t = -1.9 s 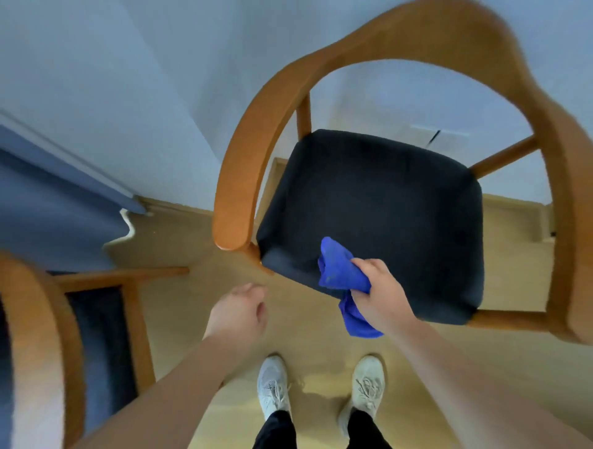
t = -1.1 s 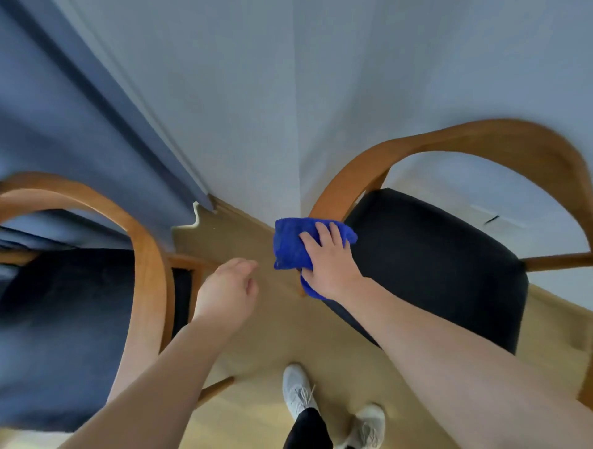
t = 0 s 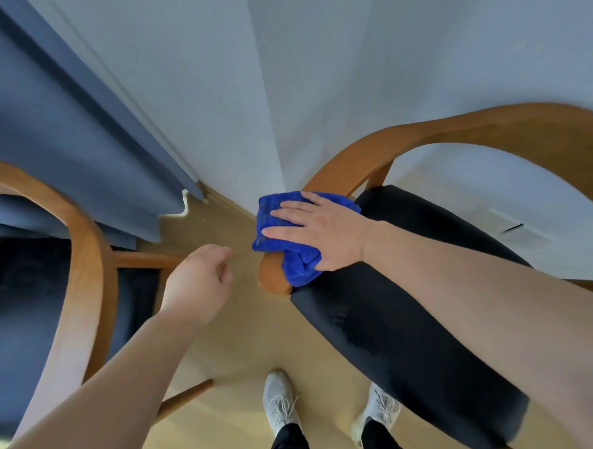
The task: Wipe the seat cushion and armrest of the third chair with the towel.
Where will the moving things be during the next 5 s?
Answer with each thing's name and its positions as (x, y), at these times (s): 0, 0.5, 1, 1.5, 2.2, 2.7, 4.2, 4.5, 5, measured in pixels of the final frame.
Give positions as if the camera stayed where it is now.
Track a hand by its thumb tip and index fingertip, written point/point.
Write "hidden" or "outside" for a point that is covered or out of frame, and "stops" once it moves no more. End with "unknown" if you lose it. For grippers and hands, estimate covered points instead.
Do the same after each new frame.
blue towel: (296, 231) (321, 194) (358, 161) (422, 132) (505, 116) (570, 127) outside outside outside
left hand: (223, 265)/(231, 249) (277, 243)/(275, 231) (322, 221)/(320, 201) (355, 204)/(357, 191) (405, 190)/(408, 180) (445, 198)/(447, 184) (521, 261)/(529, 248) (513, 277)/(525, 266) (518, 317)/(534, 312)
right hand: (308, 258)/(265, 226) (325, 218)/(296, 182) (356, 184)/(336, 142) (412, 143)/(409, 103) (496, 142)/(475, 102) (557, 165)/(539, 118) outside outside outside

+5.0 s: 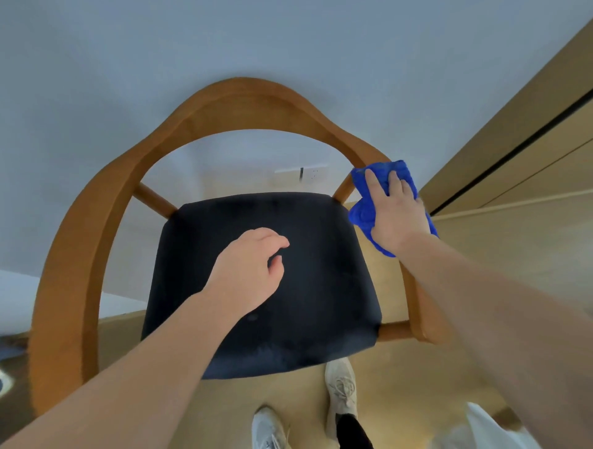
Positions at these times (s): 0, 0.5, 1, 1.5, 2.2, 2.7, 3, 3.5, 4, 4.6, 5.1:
blue towel: (385, 202) (402, 245) (413, 305) (290, 174) (182, 150) (271, 126) (216, 130) (152, 187) outside hidden hidden
left hand: (276, 253)/(286, 240) (273, 280)/(284, 264) (252, 278)/(262, 258) (146, 205)/(130, 159) (128, 213)/(113, 159) (126, 208)/(112, 157) (122, 211)/(113, 158) (102, 194)/(103, 152) outside unknown
right hand: (378, 223)/(373, 170) (389, 269)/(396, 211) (404, 326)/(409, 265) (290, 176)/(314, 140) (179, 162)/(204, 128) (263, 104)/(281, 110) (213, 133)/(241, 116) (151, 186)/(157, 144) outside unknown

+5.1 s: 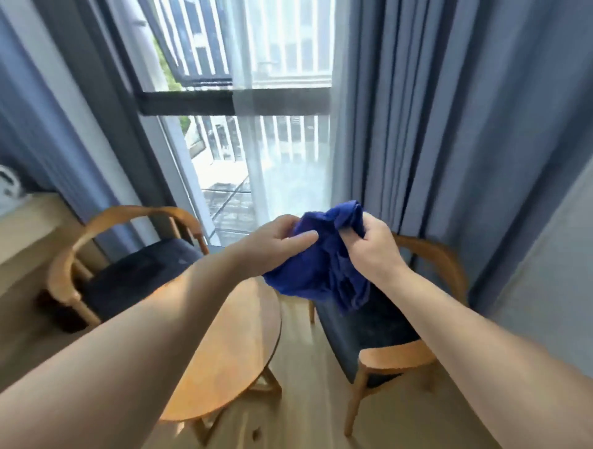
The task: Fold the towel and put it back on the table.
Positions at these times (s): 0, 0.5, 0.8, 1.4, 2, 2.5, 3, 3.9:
blue towel: (322, 259) (89, 296) outside outside outside outside outside outside
left hand: (317, 238)/(314, 234) (47, 284)/(58, 274) outside outside outside outside outside outside
right hand: (340, 224)/(334, 229) (108, 247)/(120, 245) outside outside outside outside outside outside

